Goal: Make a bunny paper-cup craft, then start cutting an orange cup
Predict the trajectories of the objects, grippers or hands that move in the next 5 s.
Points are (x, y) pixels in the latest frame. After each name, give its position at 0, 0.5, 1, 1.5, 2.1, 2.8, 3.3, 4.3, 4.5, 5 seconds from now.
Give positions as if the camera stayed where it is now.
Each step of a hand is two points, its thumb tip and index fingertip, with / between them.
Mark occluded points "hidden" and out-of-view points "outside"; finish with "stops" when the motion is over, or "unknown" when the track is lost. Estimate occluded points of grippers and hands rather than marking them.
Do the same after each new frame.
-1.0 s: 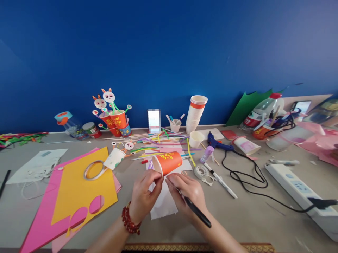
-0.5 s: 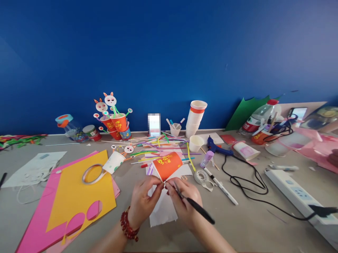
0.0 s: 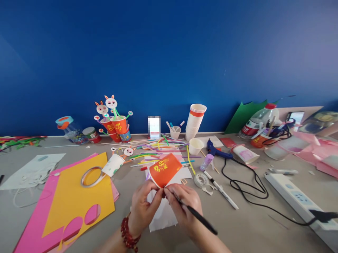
orange paper cup: (165, 170) (169, 171) (163, 170) (166, 171) (162, 179) (166, 192) (167, 183) (160, 183) (159, 184) (155, 186)
black-handled scissors: (194, 213) (192, 207) (188, 213) (186, 217) (197, 193) (198, 191) (215, 206) (202, 228) (200, 233) (203, 224)
left hand: (161, 189)/(162, 194) (159, 185)/(161, 192) (159, 185)/(162, 193) (146, 172)/(150, 185) (155, 173)/(153, 161) (170, 194)/(170, 177) (168, 184)/(168, 172) (166, 188)/(161, 174) (164, 190)/(159, 175) (165, 198)/(155, 177)
right hand: (168, 191)/(167, 200) (167, 190)/(166, 199) (168, 188)/(168, 197) (176, 185)/(165, 188) (177, 185)/(174, 187) (176, 187)/(173, 191) (186, 190)/(182, 189) (178, 204)/(172, 202) (176, 204)/(171, 204) (175, 203)/(172, 213)

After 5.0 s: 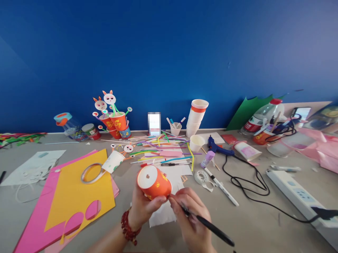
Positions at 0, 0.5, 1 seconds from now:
orange paper cup: (155, 183) (150, 182) (149, 188)
black-handled scissors: (203, 221) (199, 224) (189, 208)
right hand: (174, 200)/(172, 210) (169, 200)/(170, 208) (169, 192)/(171, 208)

